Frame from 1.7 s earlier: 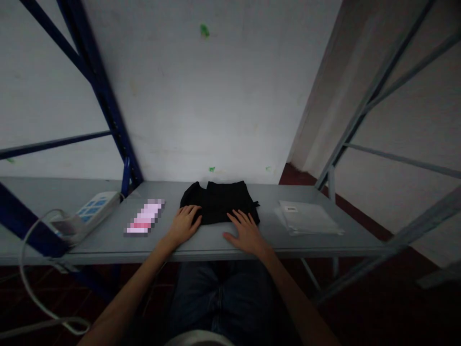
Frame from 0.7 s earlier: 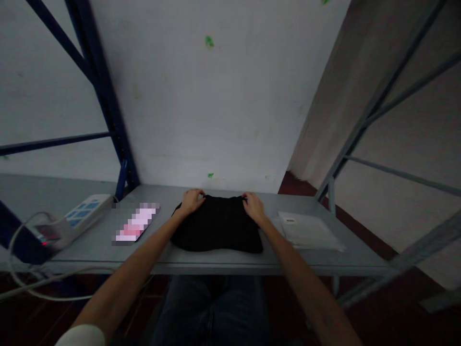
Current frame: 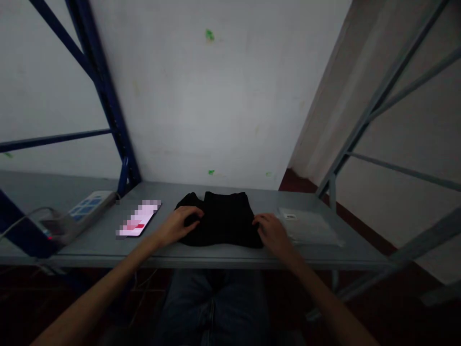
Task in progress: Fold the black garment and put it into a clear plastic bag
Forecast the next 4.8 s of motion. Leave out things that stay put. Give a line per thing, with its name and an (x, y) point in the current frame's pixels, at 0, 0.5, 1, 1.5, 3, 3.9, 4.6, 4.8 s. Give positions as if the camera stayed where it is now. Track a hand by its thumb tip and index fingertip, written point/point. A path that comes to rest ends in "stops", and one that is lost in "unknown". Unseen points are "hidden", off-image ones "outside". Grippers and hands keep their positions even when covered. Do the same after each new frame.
left hand: (198, 220)/(202, 215) (190, 196)/(191, 195) (174, 240)/(182, 228) (171, 230)/(175, 230) (192, 196)/(185, 189) (207, 224)/(207, 215) (228, 216)/(235, 209) (227, 224)/(226, 212)
right hand: (262, 226)/(252, 224) (249, 236)/(244, 233) (263, 246)/(256, 241) (266, 238)/(259, 237) (184, 227)/(202, 207) (219, 224)/(229, 209) (237, 227)/(240, 210) (249, 215)/(250, 212)

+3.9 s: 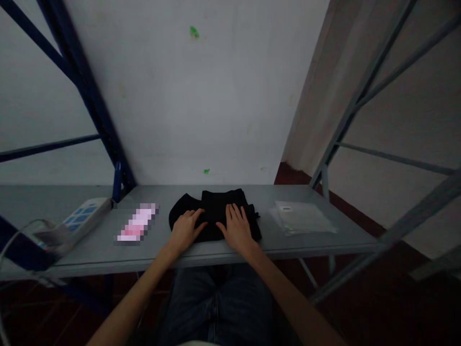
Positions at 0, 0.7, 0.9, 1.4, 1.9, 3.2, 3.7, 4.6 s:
clear plastic bag with barcode label: (304, 216) (304, 216) (304, 216) (304, 216) (304, 216) (230, 207) (227, 210) (223, 206)
left hand: (205, 222)/(205, 214) (225, 213)/(231, 206) (225, 221)/(223, 209) (212, 221)/(215, 217) (221, 230)/(226, 218) (211, 224)/(213, 223) stops
right hand: (217, 221)/(226, 206) (235, 223)/(237, 206) (246, 210)/(247, 207) (236, 211)/(239, 202) (268, 215)/(267, 208) (218, 224)/(213, 222) (213, 227)/(204, 219) (220, 222)/(213, 220)

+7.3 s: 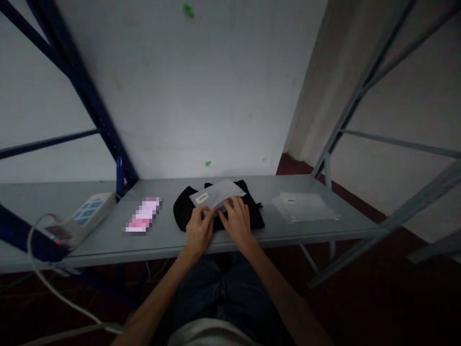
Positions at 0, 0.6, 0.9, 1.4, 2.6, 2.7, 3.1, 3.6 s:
clear plastic bag with barcode label: (218, 194) (213, 191) (208, 195) stops
left hand: (210, 218)/(217, 208) (209, 213)/(210, 200) (201, 210)/(203, 196) (200, 210)/(203, 196) (202, 210)/(205, 197) (202, 210)/(205, 197) (207, 213)/(211, 200) (208, 217)/(216, 200)
right hand: (221, 210)/(222, 202) (210, 208)/(216, 198) (222, 197)/(220, 195) (227, 204)/(232, 198) unknown

